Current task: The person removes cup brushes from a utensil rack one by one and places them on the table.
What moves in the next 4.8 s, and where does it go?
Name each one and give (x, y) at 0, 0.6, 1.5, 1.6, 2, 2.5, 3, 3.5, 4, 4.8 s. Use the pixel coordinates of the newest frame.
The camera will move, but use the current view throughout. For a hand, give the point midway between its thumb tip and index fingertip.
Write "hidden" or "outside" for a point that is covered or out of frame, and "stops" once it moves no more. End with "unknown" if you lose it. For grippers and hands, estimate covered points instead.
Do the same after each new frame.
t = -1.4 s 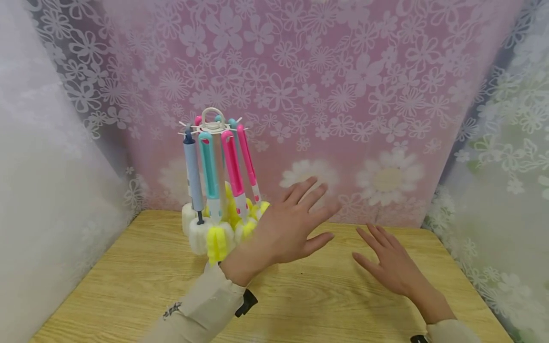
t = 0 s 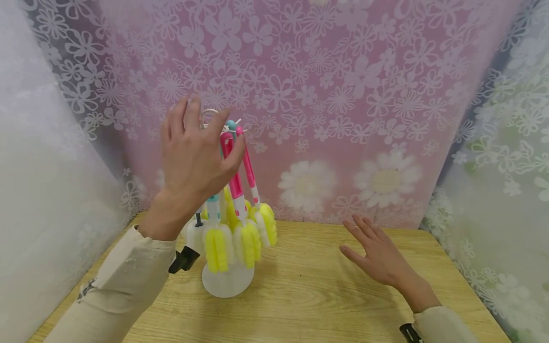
pink-handled yellow sponge brush: (255, 191) (255, 191) (255, 191) (255, 191) (255, 191) (254, 185) (256, 185) (284, 185) (310, 206) (300, 262)
white rotating utensil rack: (221, 207) (221, 207) (226, 195) (228, 193) (230, 190) (229, 192) (226, 192) (226, 194) (227, 193) (229, 190)
left hand: (240, 123) (236, 138) stops

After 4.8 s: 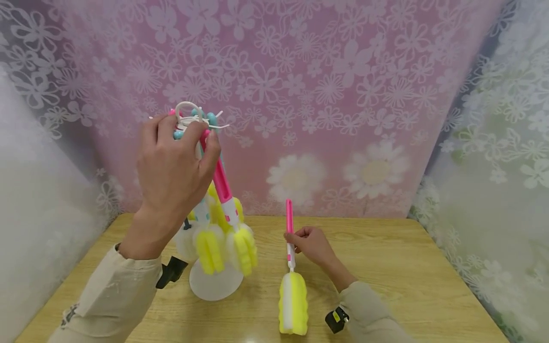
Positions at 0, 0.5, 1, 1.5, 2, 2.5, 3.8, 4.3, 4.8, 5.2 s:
pink-handled yellow sponge brush: (291, 261) (285, 271) (282, 273) (282, 274) (277, 281) stops
left hand: (213, 134) (212, 136) (212, 136) (213, 136) (206, 139) (206, 139) (204, 138) (197, 139) (204, 139) (211, 139)
right hand: (295, 239) (289, 250) (286, 254) (286, 254) (285, 260) (285, 259) (294, 236) (282, 230) (265, 209) (234, 184)

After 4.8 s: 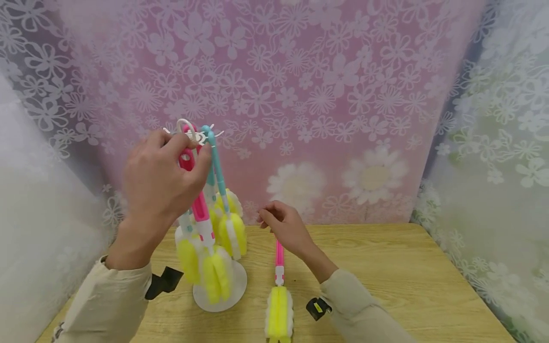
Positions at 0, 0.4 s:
right hand: (265, 212) (235, 190)

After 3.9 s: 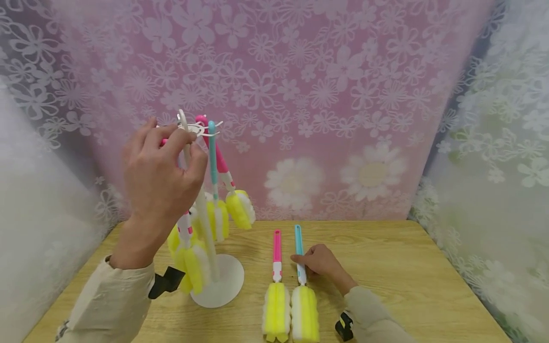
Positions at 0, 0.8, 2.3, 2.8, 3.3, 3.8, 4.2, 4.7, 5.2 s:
teal-handled yellow sponge brush: (214, 188) (214, 188) (214, 188) (214, 188) (214, 188) (215, 188) (217, 192) (218, 207) (236, 203)
right hand: (306, 263) (304, 264) (299, 226) (267, 214) (230, 192) (218, 180) (222, 184) (224, 193) (244, 188)

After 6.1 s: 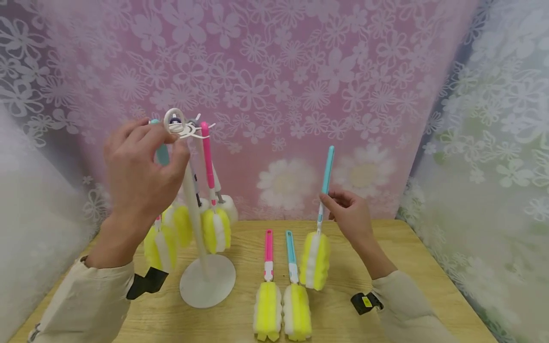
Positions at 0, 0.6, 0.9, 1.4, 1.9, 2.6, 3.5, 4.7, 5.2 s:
teal-handled yellow sponge brush: (321, 216) (327, 264) (322, 272) (320, 278) (321, 278) (315, 281) stops
left hand: (183, 142) (185, 139) (184, 142) (181, 142) (182, 143) (183, 143) (198, 143) (196, 142) (194, 144)
right hand: (327, 196) (327, 240) (323, 250) (321, 258) (323, 259) (316, 261) (328, 246) (221, 192) (213, 192)

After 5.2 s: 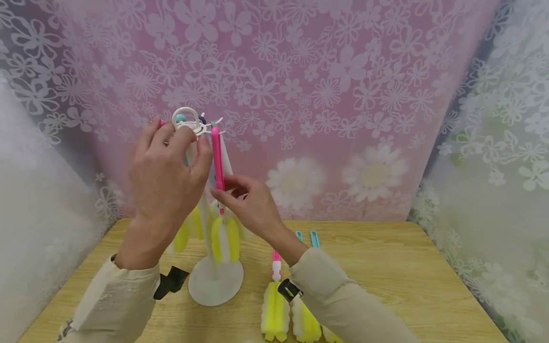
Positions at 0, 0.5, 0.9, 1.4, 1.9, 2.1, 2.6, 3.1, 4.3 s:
pink-handled yellow sponge brush: (220, 196) (234, 197) (311, 199) (363, 251) (355, 275) (352, 278) stops
right hand: (222, 189) (237, 189) (313, 183) (362, 227) (353, 255) (351, 259) (347, 263) (350, 261) (340, 239)

